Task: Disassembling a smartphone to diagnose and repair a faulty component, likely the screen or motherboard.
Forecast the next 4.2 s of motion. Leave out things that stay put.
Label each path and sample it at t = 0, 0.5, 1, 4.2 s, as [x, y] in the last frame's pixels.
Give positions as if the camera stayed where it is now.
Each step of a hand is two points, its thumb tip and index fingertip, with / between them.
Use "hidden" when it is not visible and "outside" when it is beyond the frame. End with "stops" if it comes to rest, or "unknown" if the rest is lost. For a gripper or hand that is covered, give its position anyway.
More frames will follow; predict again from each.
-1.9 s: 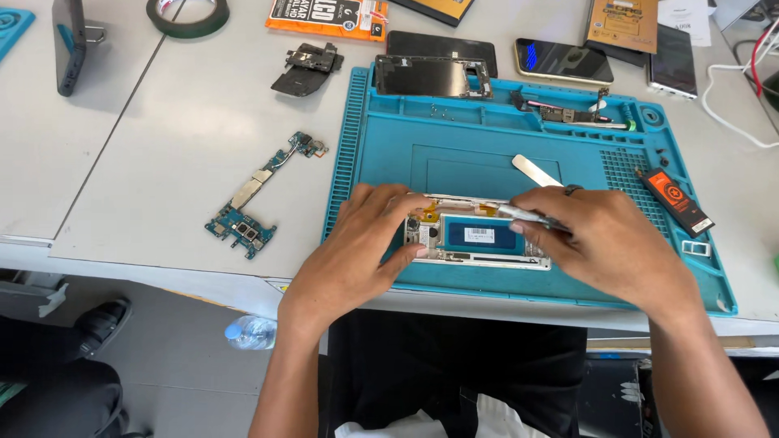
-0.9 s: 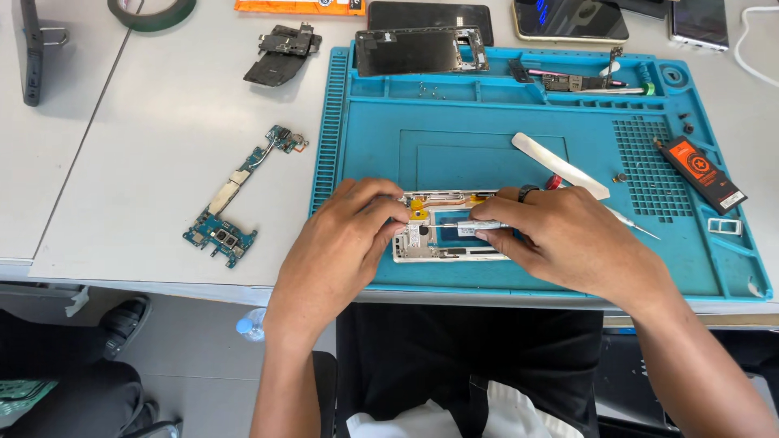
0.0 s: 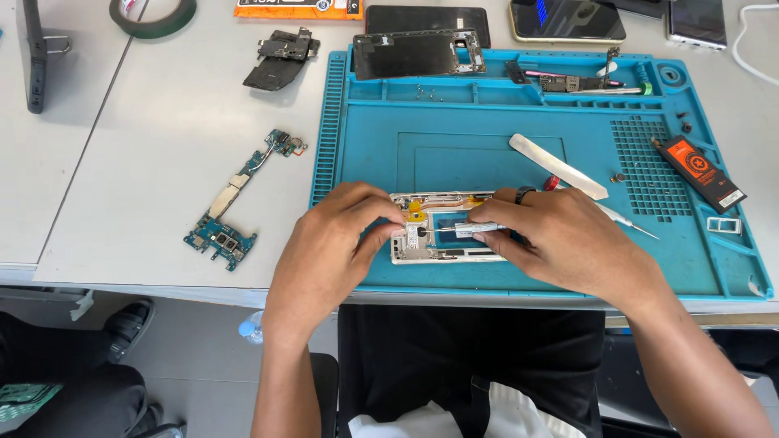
white phone frame with screen: [458, 227] [458, 227] [457, 228] [483, 212]
silver screwdriver with black cap: [480, 227] [455, 227] [443, 228] [607, 211]
left hand: [397, 225]/[399, 220] [396, 222]/[402, 214] [395, 223]/[402, 214] [432, 254]/[420, 210]

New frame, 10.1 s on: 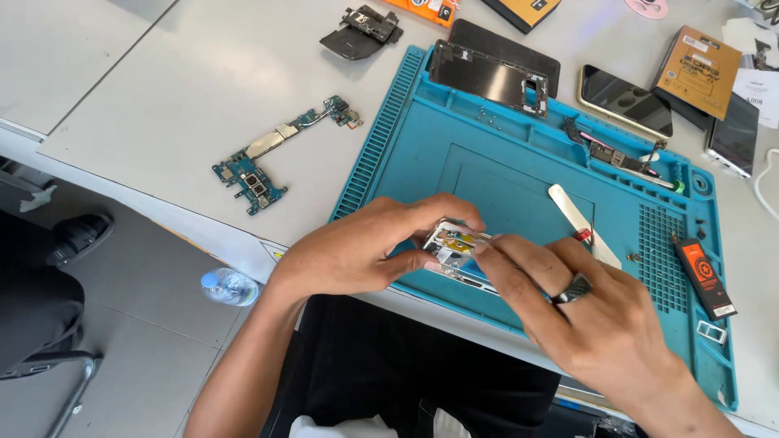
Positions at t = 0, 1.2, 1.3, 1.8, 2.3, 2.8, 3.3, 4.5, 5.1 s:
white phone frame with screen: [477, 262] [517, 269] [518, 271] [513, 268] [494, 266] [481, 263] [469, 264] stops
left hand: [441, 266]/[478, 229] [429, 263]/[461, 257] [428, 261]/[458, 256] [428, 262]/[445, 259] [427, 263]/[449, 261] [429, 265]/[440, 263] [430, 265]/[437, 263] [432, 264]/[425, 263] [431, 264]/[427, 259]
right hand: [513, 266]/[482, 252] [473, 293]/[460, 274] [477, 293]/[461, 272] [478, 286]/[460, 269] [480, 272]/[461, 262] [491, 259]/[470, 260] [487, 251]/[475, 254] [489, 254]/[485, 258] [481, 253]/[473, 251]

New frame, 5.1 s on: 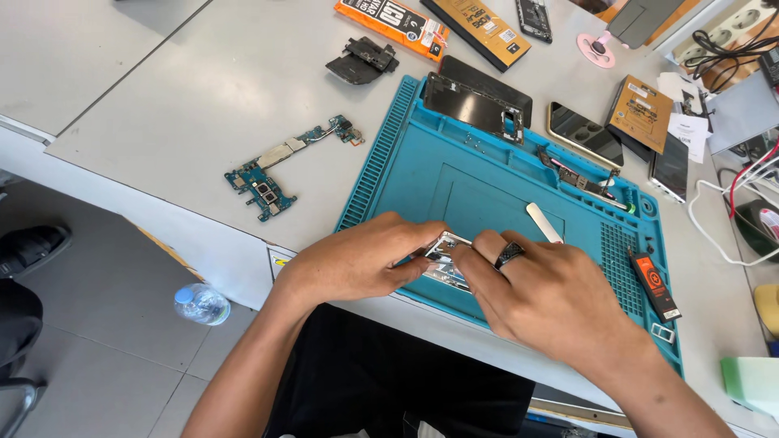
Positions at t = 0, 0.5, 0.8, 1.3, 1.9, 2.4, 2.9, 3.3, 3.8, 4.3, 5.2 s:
white phone frame with screen: [459, 264] [463, 265] [462, 265] [490, 268] stops
curved metal tweezers: hidden hidden hidden hidden [451, 225] [448, 227] [449, 230] [448, 228] [449, 235] [475, 230] [575, 173]
left hand: [427, 267]/[425, 262] [427, 269]/[424, 262] [430, 270]/[439, 257] [433, 264]/[474, 202] [437, 261]/[458, 195] [428, 278]/[446, 207] [430, 277]/[446, 214] [432, 277]/[446, 213] [432, 277]/[447, 215] [459, 244]/[466, 225] [433, 170]/[444, 171]
right hand: [476, 255]/[469, 253] [491, 247]/[458, 247] [490, 245]/[457, 243] [465, 235]/[456, 234] [453, 217]/[445, 222] [446, 218]/[441, 223] [450, 222]/[443, 226] [446, 221]/[440, 225] [446, 227]/[437, 229] [486, 223]/[472, 226] [558, 186]/[562, 174]

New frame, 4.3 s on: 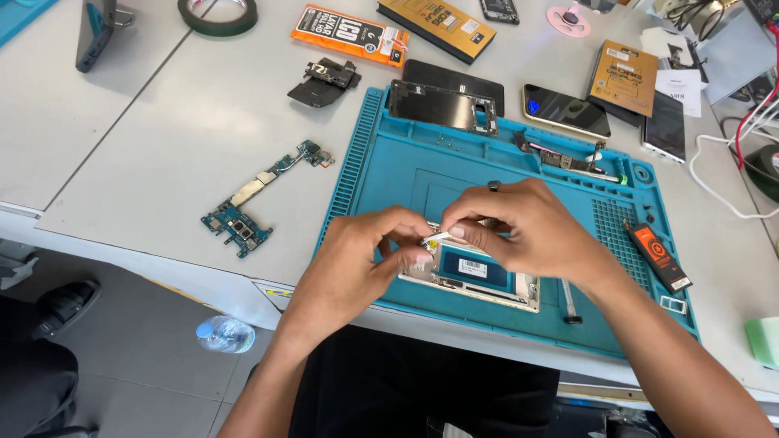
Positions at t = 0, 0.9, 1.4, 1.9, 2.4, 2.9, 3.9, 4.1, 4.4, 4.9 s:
curved metal tweezers: [441, 236] [543, 158] [578, 202] [594, 211] stops
small dark phone component: hidden [401, 184] [406, 170] [410, 157] stops
left hand: [427, 253]/[431, 232] [400, 180]/[410, 179] [423, 197]/[427, 177] [436, 286]/[472, 232] [434, 279]/[477, 228] [436, 291]/[451, 279] [430, 305]/[441, 299] [440, 300]/[443, 301] [424, 299]/[427, 297] [448, 293]/[470, 237]
right hand: [454, 226]/[439, 232] [529, 173]/[532, 161] [584, 211]/[578, 202] [526, 292]/[532, 247] [519, 288]/[528, 238] [515, 288]/[524, 235] [516, 288]/[523, 234] [516, 289]/[524, 234] [516, 292]/[526, 237] [501, 306]/[516, 237]

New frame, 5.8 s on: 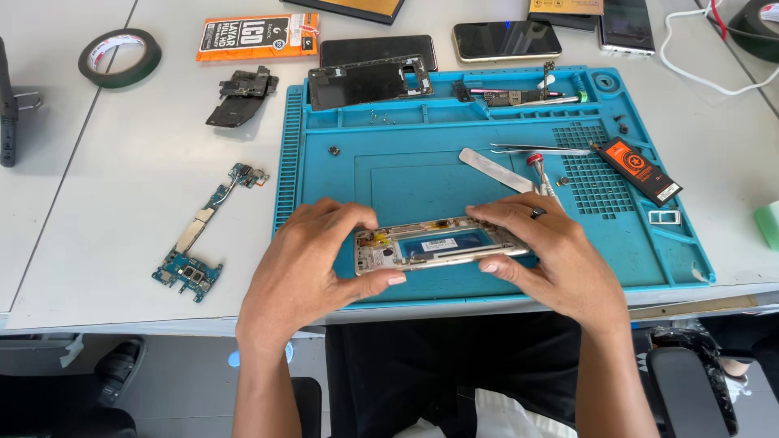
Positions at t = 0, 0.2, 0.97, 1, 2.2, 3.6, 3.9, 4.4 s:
white phone frame with screen: [441, 243] [439, 243] [439, 242] [439, 243] [454, 264] [368, 301] [390, 249] [411, 216]
left hand: [400, 280]/[371, 232] [398, 277]/[369, 236] [397, 277]/[368, 242] [399, 282]/[369, 243] [407, 298]/[368, 245] [225, 294]/[323, 180] [292, 240]/[344, 180] [344, 200]/[339, 177]
right hand: [483, 266]/[469, 213] [488, 261]/[470, 212] [491, 255]/[470, 213] [489, 258]/[468, 215] [571, 262]/[529, 271] [426, 407]/[461, 304] [465, 317]/[501, 254] [464, 285]/[516, 209]

